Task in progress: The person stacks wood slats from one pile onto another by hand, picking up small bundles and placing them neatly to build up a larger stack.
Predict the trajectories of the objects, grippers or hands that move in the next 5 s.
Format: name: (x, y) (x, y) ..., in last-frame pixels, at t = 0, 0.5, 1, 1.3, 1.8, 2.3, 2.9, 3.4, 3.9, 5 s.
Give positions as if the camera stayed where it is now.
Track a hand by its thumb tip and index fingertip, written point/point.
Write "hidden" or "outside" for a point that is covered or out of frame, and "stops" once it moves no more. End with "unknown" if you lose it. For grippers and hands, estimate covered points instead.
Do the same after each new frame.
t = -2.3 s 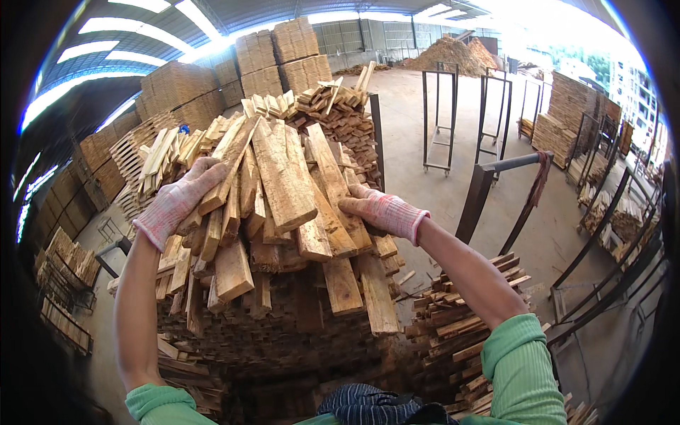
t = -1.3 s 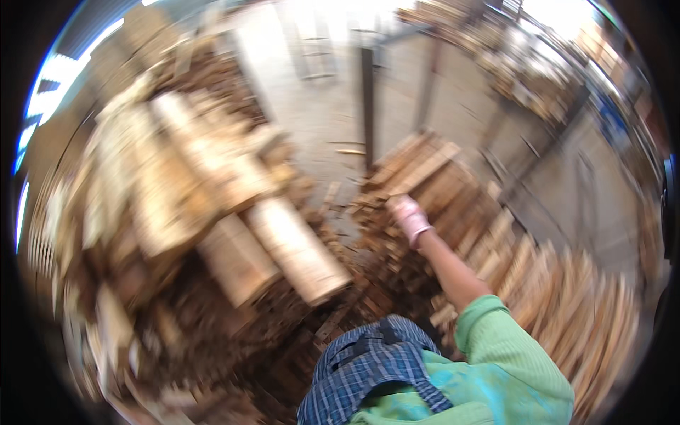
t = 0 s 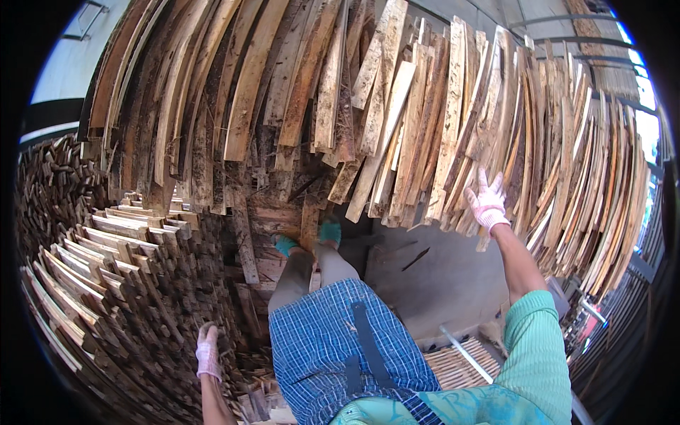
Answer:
left hand: (212, 326)/(212, 323) (225, 295)/(223, 291) (349, 277)/(347, 277) (346, 301)/(344, 297) (356, 308)/(355, 305) (321, 303)/(317, 302) (277, 303)/(270, 303) (352, 262)/(347, 259) (345, 284)/(339, 281) (365, 377)/(364, 381)
right hand: (468, 190)/(484, 167) (483, 182)/(496, 158) (478, 163)/(488, 139) (403, 144)/(389, 120) (397, 158)/(389, 138) (287, 259)/(277, 259) (259, 224)/(243, 228) (262, 232)/(249, 239) (305, 217)/(288, 217) (341, 338)/(332, 336)

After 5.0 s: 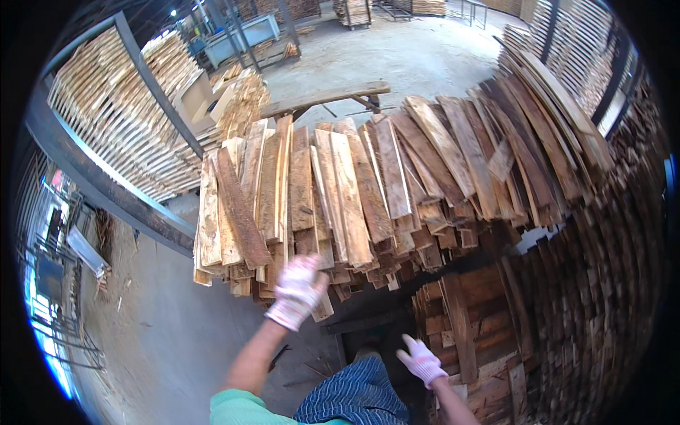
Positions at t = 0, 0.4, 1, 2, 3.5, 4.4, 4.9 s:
small bundle of tan and reddish slats: (345, 197) (345, 197) (384, 245) (453, 319) (473, 279) (481, 286) (484, 285)
left hand: (326, 279)/(320, 260) (274, 254)/(241, 231) (310, 223)/(287, 207) (426, 348)/(429, 327) (474, 294)/(478, 261) (478, 282)/(470, 264) (479, 286)/(472, 267)
right hand: (401, 352)/(410, 335) (326, 252)/(350, 219) (376, 307)/(398, 287) (472, 321)/(488, 325) (479, 358)/(500, 362) (500, 299)/(523, 289) (501, 303)/(520, 295)

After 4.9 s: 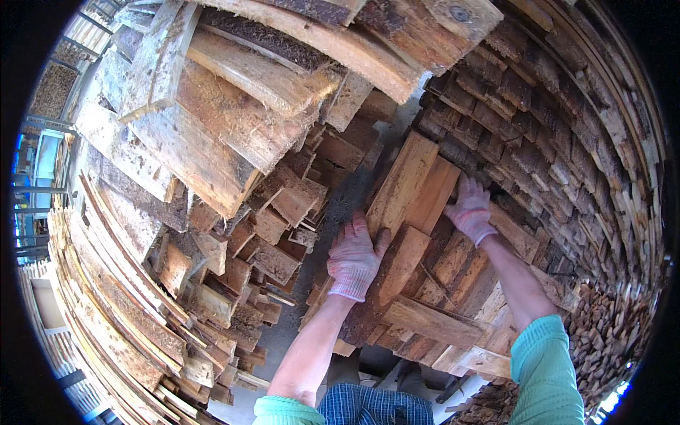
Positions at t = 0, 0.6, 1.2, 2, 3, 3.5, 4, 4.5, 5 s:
small bundle of tan and reddish slats: (395, 218) (418, 271) stops
bundle of speckled brown slats: (122, 313) (122, 313) (122, 313) (126, 319) (360, 329) (462, 290) (459, 278) (464, 274) (434, 265)
left hand: (388, 233)/(353, 210) (365, 299)/(338, 264) (163, 356)/(147, 332) (182, 371)/(150, 359) (376, 405)/(372, 383) (421, 331)/(410, 310) (429, 295)/(412, 274) (433, 299)/(445, 259) (419, 291)/(418, 257)
right hand: (444, 206)/(464, 173) (442, 240)/(448, 208) (171, 344)/(159, 300) (179, 369)/(184, 331) (376, 407)/(408, 366) (464, 333)/(483, 325) (454, 306)/(487, 283) (473, 307)/(500, 284) (421, 292)/(455, 268)

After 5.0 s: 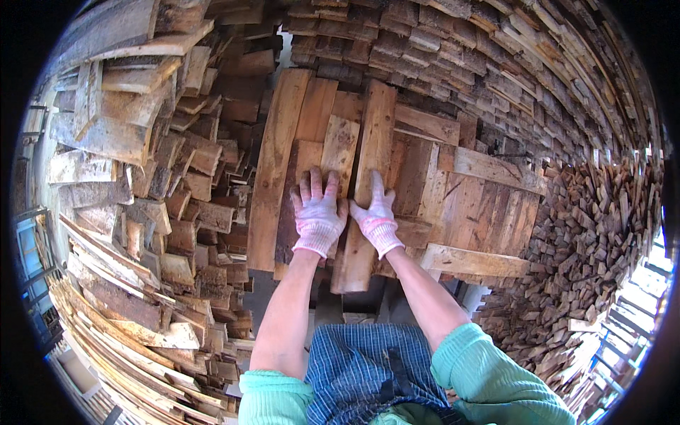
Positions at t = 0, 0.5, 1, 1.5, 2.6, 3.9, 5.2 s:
bundle of speckled brown slats: (351, 175) (356, 189) stops
bundle of long brown and tan slats: (131, 364) (131, 364) (131, 364) (131, 364) (254, 364) (494, 219) (438, 203)
left hand: (345, 203)/(331, 172) (312, 266)/(304, 245) (235, 386)/(211, 380) (208, 391)/(166, 390) (167, 417)/(172, 402) (497, 246)/(483, 230) (334, 229)/(310, 190)
right hand: (349, 204)/(377, 174) (413, 210)/(440, 185) (389, 195)/(397, 168) (172, 377)/(157, 335) (342, 394)/(325, 344) (490, 238)/(507, 229) (417, 205)/(459, 192)

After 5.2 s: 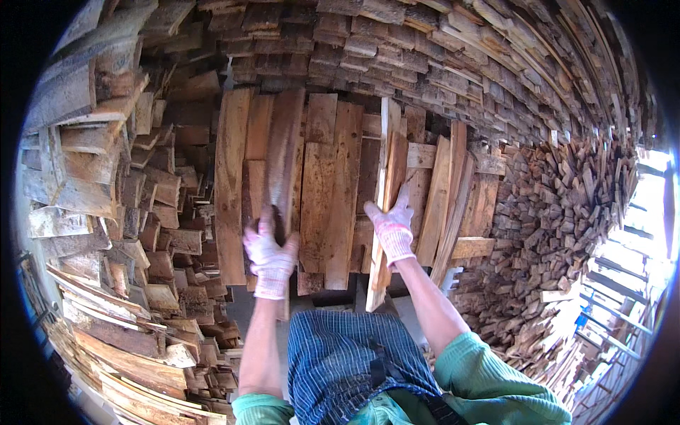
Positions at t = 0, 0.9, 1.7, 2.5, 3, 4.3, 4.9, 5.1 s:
bundle of long brown and tan slats: (388, 202) (379, 182) (380, 191) (377, 189) (370, 186) (396, 192) (391, 189) (385, 193)
left hand: (293, 238)/(265, 206) (307, 213)/(284, 181) (297, 174)/(272, 158) (222, 138)/(221, 117) (275, 149)/(273, 118) (345, 203)/(346, 176) (224, 199)/(203, 190) (230, 234)/(221, 216)
right hand: (369, 205)/(410, 186) (343, 202)/(352, 183) (386, 197)/(396, 181) (382, 204)/(389, 188) (429, 195)/(443, 179) (390, 186)/(410, 171) (399, 155)/(416, 140) (393, 143)/(414, 129)

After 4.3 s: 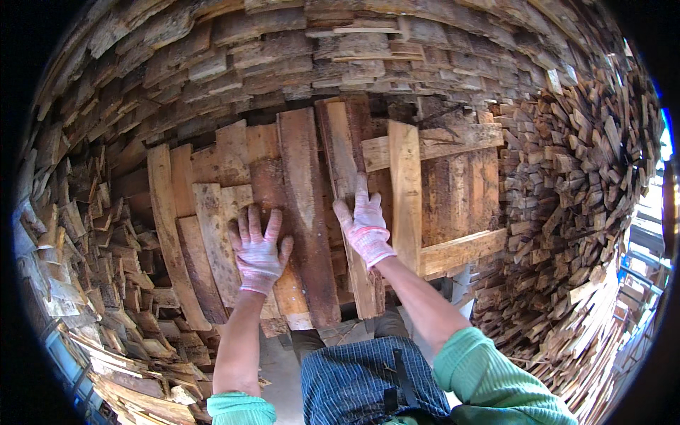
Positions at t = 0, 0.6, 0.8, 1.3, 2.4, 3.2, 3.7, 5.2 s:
bundle of long brown and tan slats: (348, 207) (336, 209) (335, 212) (330, 219) stops
bundle of wide dark and tan slats: hidden hidden hidden hidden hidden (129, 353) (267, 266) (270, 260)
left hand: (287, 238)/(275, 210) (171, 262)/(155, 256) (200, 284)/(189, 268) (203, 271)/(182, 257) (62, 314)/(70, 282) (192, 372)/(197, 345) (280, 297)/(270, 279) (250, 278)/(205, 257)
right hand: (336, 204)/(364, 175) (335, 164)/(356, 136) (330, 148)/(352, 122) (269, 157)/(278, 116) unknown

